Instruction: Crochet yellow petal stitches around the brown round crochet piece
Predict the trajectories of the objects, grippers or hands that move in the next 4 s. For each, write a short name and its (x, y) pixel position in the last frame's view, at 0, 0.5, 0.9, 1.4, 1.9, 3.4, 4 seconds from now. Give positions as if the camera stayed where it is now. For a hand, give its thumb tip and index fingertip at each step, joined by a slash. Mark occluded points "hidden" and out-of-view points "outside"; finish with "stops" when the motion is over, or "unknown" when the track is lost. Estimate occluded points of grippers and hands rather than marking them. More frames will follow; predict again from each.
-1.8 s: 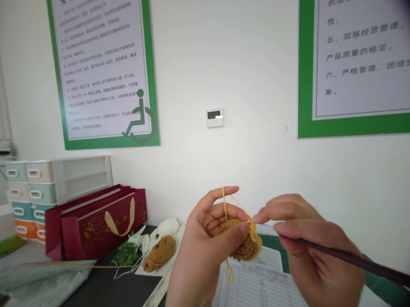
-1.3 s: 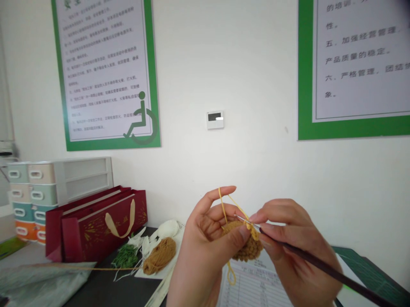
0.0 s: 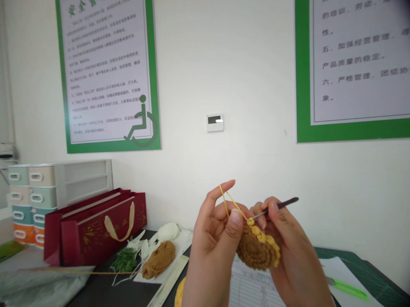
brown round crochet piece with yellow petals: (256, 246) (249, 242) (251, 245) (254, 260) (245, 245) (252, 261) (251, 261)
crochet hook with dark purple handle: (274, 208) (277, 212) (281, 260) (324, 221) (285, 213) (307, 204) (329, 211)
left hand: (241, 206)/(231, 183) (262, 219)/(229, 184) (269, 229)/(237, 191) (270, 236)/(224, 180) (263, 225)/(235, 186) (256, 234)/(247, 195) (255, 231)/(250, 197)
right hand: (272, 204)/(265, 223) (267, 209)/(264, 223) (269, 232)/(264, 249) (296, 223)/(290, 223) (265, 216)/(260, 219) (291, 206)/(284, 213) (308, 220)/(297, 221)

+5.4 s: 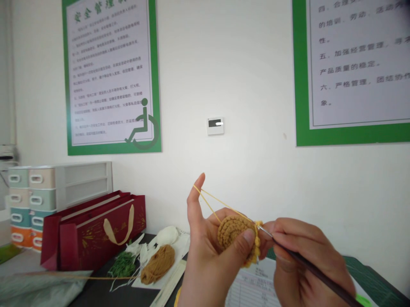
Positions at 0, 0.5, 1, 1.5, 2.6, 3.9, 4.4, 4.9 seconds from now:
brown round crochet piece with yellow petals: (237, 238) (237, 237) (234, 241) (230, 242) (244, 262) (253, 247) (251, 243) (250, 244)
crochet hook with dark purple handle: (311, 267) (322, 265) (277, 212) (280, 222) (310, 274) (306, 215) (316, 216) (321, 218)
left hand: (258, 227)/(198, 179) (259, 228)/(197, 180) (256, 229)/(204, 177) (251, 221)/(204, 178) (272, 254)/(221, 184) (266, 239)/(218, 180) stops
right hand: (273, 239)/(270, 240) (277, 241)/(274, 240) (270, 202)/(268, 223) (260, 213)/(264, 230) (285, 257)/(283, 258) (290, 217)/(280, 218) (297, 219)/(287, 219) (302, 222)/(292, 223)

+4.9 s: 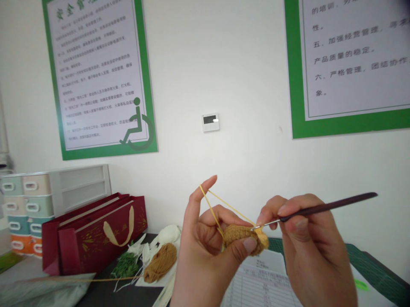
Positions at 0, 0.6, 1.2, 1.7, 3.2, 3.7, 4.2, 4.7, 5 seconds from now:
brown round crochet piece with yellow petals: (243, 240) (241, 239) (242, 241) (235, 237) (227, 243) (232, 257) (232, 256) (228, 249) (232, 242)
crochet hook with dark purple handle: (314, 210) (331, 225) (286, 268) (278, 262) (282, 228) (277, 216) (269, 218) (263, 220) (275, 218)
left hand: (259, 234)/(210, 180) (261, 234)/(210, 180) (267, 235)/(209, 181) (248, 221)/(186, 179) (254, 228)/(200, 178) (267, 267)/(204, 177) (263, 255)/(203, 176) (253, 252)/(197, 174) (259, 237)/(196, 174)
right hand: (295, 215)/(285, 216) (291, 224)/(284, 224) (269, 246)/(267, 257) (262, 239)/(257, 240) (269, 231)/(266, 230) (283, 213)/(270, 224) (268, 202)/(263, 230) (261, 204)/(261, 239) (254, 218)/(253, 221)

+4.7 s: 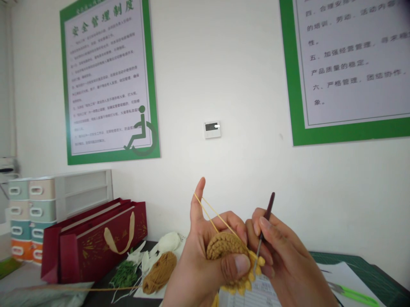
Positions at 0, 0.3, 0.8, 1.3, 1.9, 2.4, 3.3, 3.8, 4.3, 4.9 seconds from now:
brown round crochet piece with yellow petals: (231, 258) (235, 250) (257, 247) (259, 247) (255, 244) (253, 246) (254, 251) (251, 252) (246, 251) (231, 251)
crochet hook with dark purple handle: (264, 229) (276, 228) (275, 211) (283, 215) (302, 220) (318, 223) (293, 273) (286, 269) (314, 227) (287, 230)
left hand: (255, 260)/(200, 182) (261, 246)/(199, 182) (214, 202)/(219, 211) (256, 236)/(230, 189) (257, 236)/(216, 190) (257, 240)/(217, 192) (264, 243)/(216, 193) (265, 243)/(210, 190) (255, 242)/(212, 190) (253, 239)/(217, 193)
right hand: (262, 213)/(262, 248) (256, 227)/(255, 230) (266, 210)/(263, 220) (267, 216)/(265, 219) (282, 220)/(279, 221) (299, 227)/(294, 227) (284, 266)/(289, 276) (272, 245)/(271, 262) (293, 224)/(285, 234) (277, 225)/(269, 236)

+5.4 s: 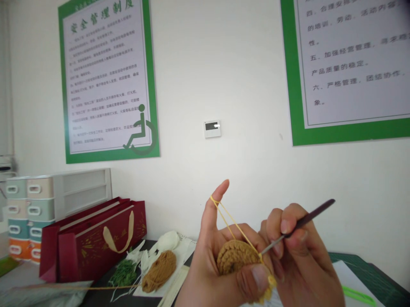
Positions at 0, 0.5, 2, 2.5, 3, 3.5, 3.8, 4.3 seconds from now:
brown round crochet piece with yellow petals: (242, 266) (238, 248) (257, 248) (254, 253) (253, 255) (241, 238) (240, 237) (232, 225)
crochet hook with dark purple handle: (297, 225) (283, 221) (294, 216) (290, 218) (280, 212) (263, 201) (260, 200) (246, 194)
left hand: (273, 273)/(219, 185) (265, 241)/(227, 191) (273, 253)/(243, 203) (265, 255)/(245, 203) (250, 228)/(238, 206) (232, 217)/(217, 202) (227, 216)/(212, 201) (224, 208)/(210, 196)
right hand: (295, 227)/(286, 239) (273, 215)/(267, 231) (259, 221)/(259, 226) (252, 222)/(252, 226) (252, 222)/(250, 221) (246, 221)/(242, 229) (250, 212)/(243, 219) (243, 214)/(241, 221)

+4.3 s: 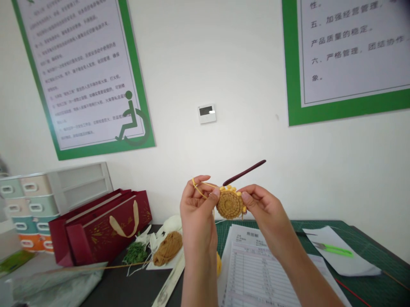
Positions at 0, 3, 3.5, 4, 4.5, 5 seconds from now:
brown round crochet piece with yellow petals: (230, 203) (246, 240) (246, 241) (247, 242) (254, 249) (257, 252)
crochet hook with dark purple handle: (242, 174) (247, 218) (248, 220) (258, 226) (268, 234) (274, 237)
right hand: (240, 192)/(238, 199) (257, 240)/(257, 243) (256, 239)/(257, 242) (256, 240)/(257, 241) (261, 237)/(257, 239) (259, 238)/(256, 239)

